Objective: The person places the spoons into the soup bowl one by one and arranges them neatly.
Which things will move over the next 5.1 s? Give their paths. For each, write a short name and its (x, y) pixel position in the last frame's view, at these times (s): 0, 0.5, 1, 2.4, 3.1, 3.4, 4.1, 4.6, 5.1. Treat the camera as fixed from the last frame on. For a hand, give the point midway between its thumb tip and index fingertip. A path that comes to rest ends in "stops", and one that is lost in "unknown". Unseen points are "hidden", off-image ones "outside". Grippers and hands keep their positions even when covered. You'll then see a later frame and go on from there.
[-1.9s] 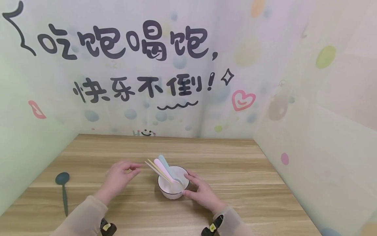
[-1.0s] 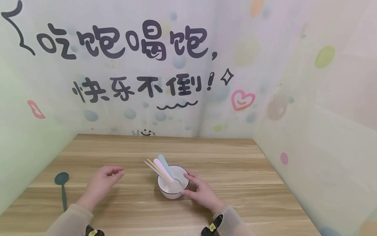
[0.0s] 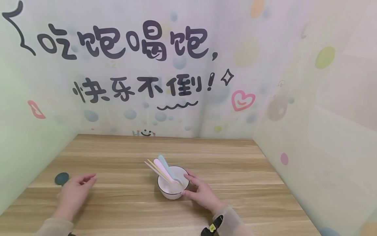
dark teal spoon: (62, 181) (62, 181) (62, 189) (88, 182) (94, 182) (95, 181) (96, 178) (101, 173) (110, 171)
left hand: (96, 175) (84, 178) (67, 185) (84, 187) (88, 189) (87, 188) (88, 186) (92, 182) (101, 178)

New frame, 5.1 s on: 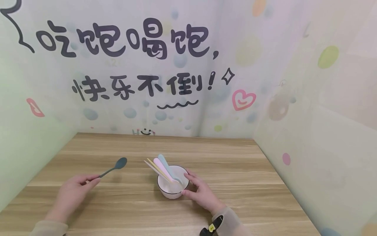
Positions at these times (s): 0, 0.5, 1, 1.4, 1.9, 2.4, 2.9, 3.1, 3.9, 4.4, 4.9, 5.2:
dark teal spoon: (110, 170) (120, 170) (128, 172) (135, 174) (143, 176) (150, 177) (152, 177) (153, 177) (159, 180) (161, 181) (163, 182) (164, 183)
left hand: (101, 177) (112, 176) (120, 177) (126, 177) (135, 178) (141, 178) (143, 177) (145, 178) (151, 179) (154, 180) (156, 182) (157, 182)

